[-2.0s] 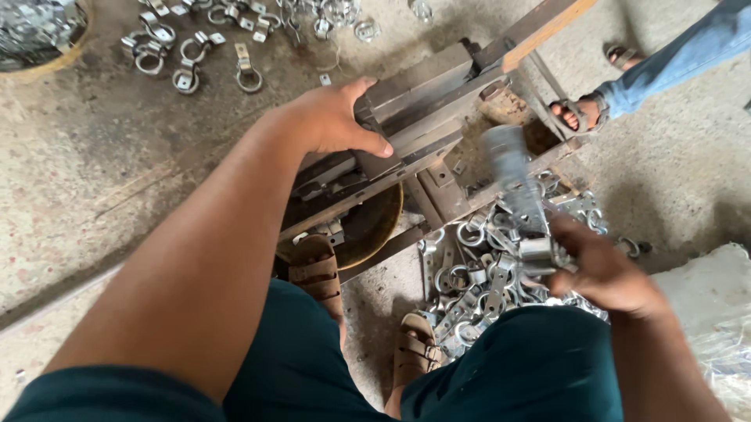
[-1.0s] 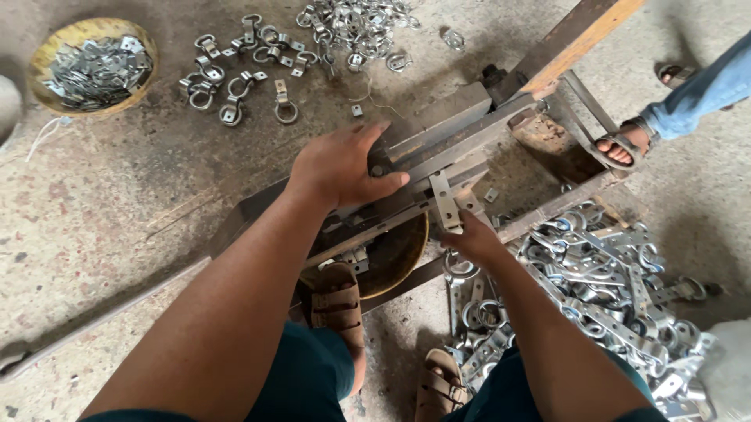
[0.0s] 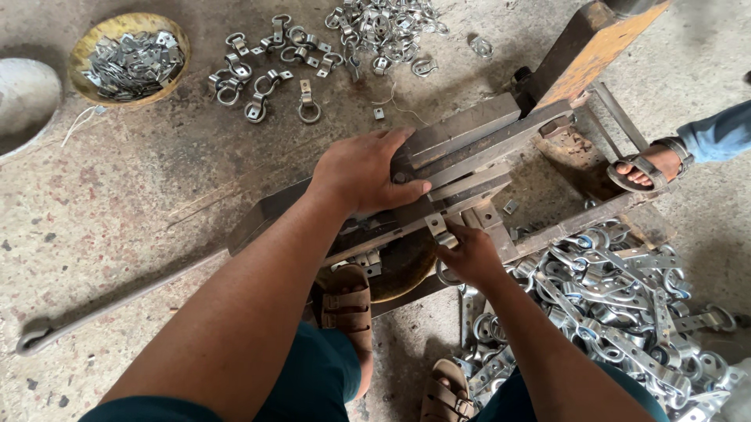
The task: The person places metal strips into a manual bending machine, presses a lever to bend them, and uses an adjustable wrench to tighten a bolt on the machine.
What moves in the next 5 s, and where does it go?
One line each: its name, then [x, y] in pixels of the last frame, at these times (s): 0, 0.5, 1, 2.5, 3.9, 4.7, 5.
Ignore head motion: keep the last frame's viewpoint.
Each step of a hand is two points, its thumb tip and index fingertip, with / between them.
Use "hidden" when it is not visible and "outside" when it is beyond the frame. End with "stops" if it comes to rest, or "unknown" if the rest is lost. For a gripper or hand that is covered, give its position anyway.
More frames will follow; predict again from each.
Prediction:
perforated metal strip with ring: [444, 238] [447, 233] [445, 232] [471, 221] [436, 229] stops
right hand: [433, 246]/[445, 219] [435, 251]/[450, 217] [434, 246]/[452, 218] [462, 241]/[480, 219] [421, 237]/[477, 194] [424, 233]/[473, 183] [424, 231]/[470, 182]

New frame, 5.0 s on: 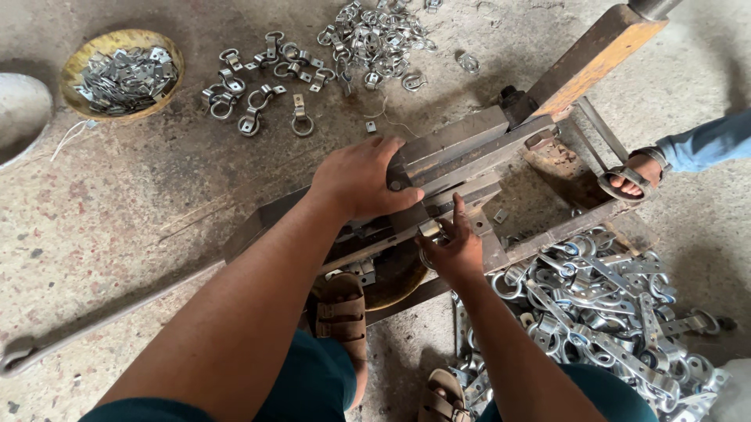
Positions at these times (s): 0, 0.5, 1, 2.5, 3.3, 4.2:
perforated metal strip with ring: [431, 232] [421, 231] [427, 234] [496, 308] hidden hidden
left hand: [416, 197]/[398, 140] [406, 198]/[388, 144] [412, 200]/[392, 137] [407, 194]/[390, 131] [401, 200]/[383, 138] [415, 189]/[400, 127]
right hand: [417, 239]/[460, 191] [409, 240]/[458, 193] [414, 239]/[461, 193] [517, 319]/[479, 257] [520, 280]/[509, 279] [507, 281]/[517, 284]

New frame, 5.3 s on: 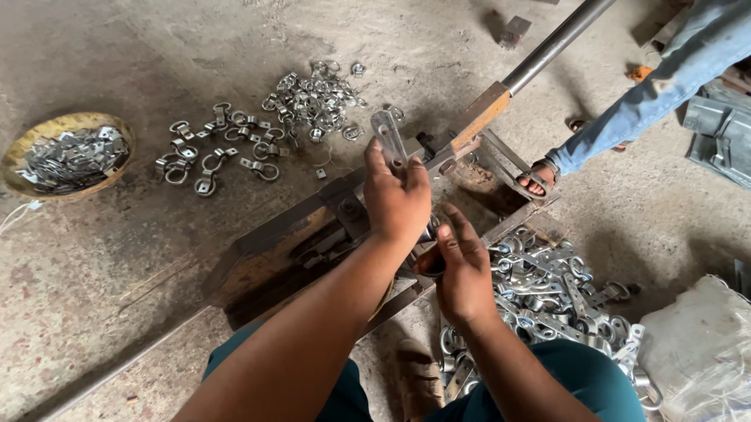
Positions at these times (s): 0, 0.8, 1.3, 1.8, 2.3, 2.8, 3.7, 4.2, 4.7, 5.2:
perforated metal strip with ring: [407, 182] [446, 251] [444, 240] [417, 244] [394, 257] [392, 259] [408, 247] [409, 239] [390, 248] [388, 249]
left hand: [416, 159]/[381, 135] [398, 199]/[387, 191] [383, 207]/[381, 196] [384, 193]/[390, 197] [387, 197]/[385, 199] [389, 198]/[383, 203] [387, 195]/[381, 201] [392, 203]/[383, 207] stops
right hand: [440, 231]/[440, 207] [450, 277]/[461, 260] [447, 272]/[463, 251] [413, 273]/[428, 255] [386, 276]/[400, 248] [380, 277]/[396, 250] [402, 270]/[413, 243] [399, 252]/[423, 221] [374, 261]/[398, 228] [375, 261]/[396, 230]

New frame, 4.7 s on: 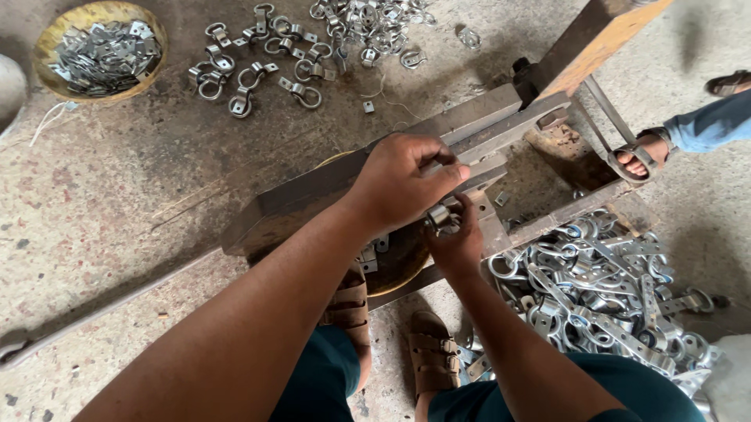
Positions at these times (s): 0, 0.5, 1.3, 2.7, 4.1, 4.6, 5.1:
perforated metal strip with ring: [442, 217] [438, 217] [443, 215] [544, 147] hidden hidden hidden
left hand: [465, 175]/[450, 180] [464, 173]/[451, 174] [461, 177]/[449, 180] [471, 182]/[464, 174] [347, 153]/[337, 152] unknown
right hand: [421, 228]/[456, 195] [421, 228]/[453, 197] [421, 230]/[453, 193] [518, 185]/[607, 135] [582, 381]/[602, 359] [570, 370]/[575, 360] [582, 352]/[594, 346]

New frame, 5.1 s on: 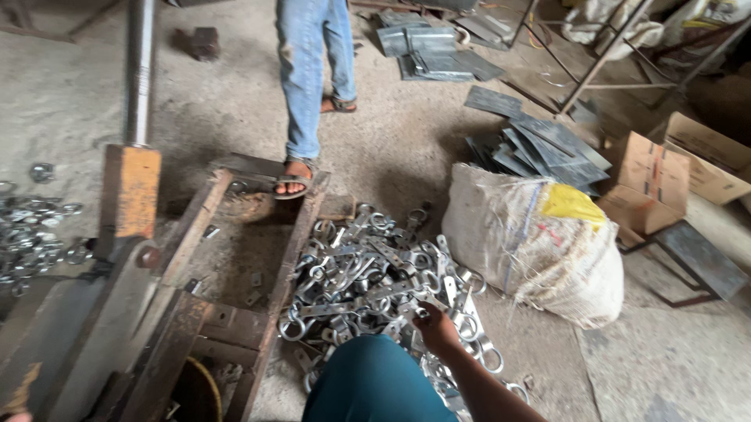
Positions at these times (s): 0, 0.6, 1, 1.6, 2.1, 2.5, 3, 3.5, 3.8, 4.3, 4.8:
perforated metal strip with ring: [427, 306] [300, 266] [109, 388] [88, 408] [106, 413] [184, 371] [188, 358] [191, 354] [192, 352] [189, 334] [209, 328]
left hand: [57, 388]/[46, 395] [45, 417]/[28, 399] outside/[111, 418] outside outside outside outside outside outside outside outside
right hand: [414, 319]/[419, 303] [294, 256]/[297, 220] [93, 366]/[90, 300] [108, 393]/[122, 368] [145, 402]/outside [171, 379]/[197, 382] [174, 400]/[197, 378] [183, 402]/[215, 348] [185, 403]/[204, 359] [197, 381]/[222, 328] [184, 365]/[217, 334]

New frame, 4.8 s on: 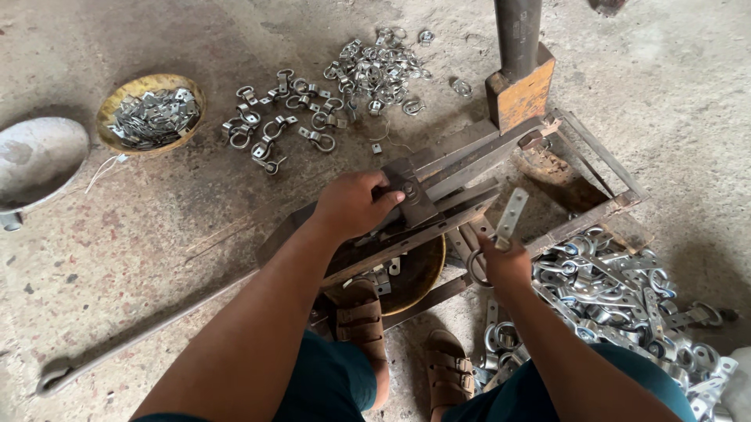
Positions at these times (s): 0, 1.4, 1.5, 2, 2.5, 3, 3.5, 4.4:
perforated metal strip with ring: [502, 231] [468, 242] [470, 243] [454, 240] [456, 238] [455, 238] [456, 238] [532, 261]
left hand: [401, 198]/[384, 190] [416, 199]/[403, 190] [419, 199]/[403, 193] [405, 199]/[388, 195] [406, 198]/[387, 193] [405, 199]/[385, 195] [404, 200]/[385, 196] [468, 212]/[425, 219]
right hand: [476, 238]/[495, 238] [444, 270]/[459, 243] [457, 271]/[473, 244] [448, 269]/[467, 239] [449, 268]/[467, 240] [449, 268]/[466, 239] [450, 270]/[466, 240] [525, 273]/[529, 273]

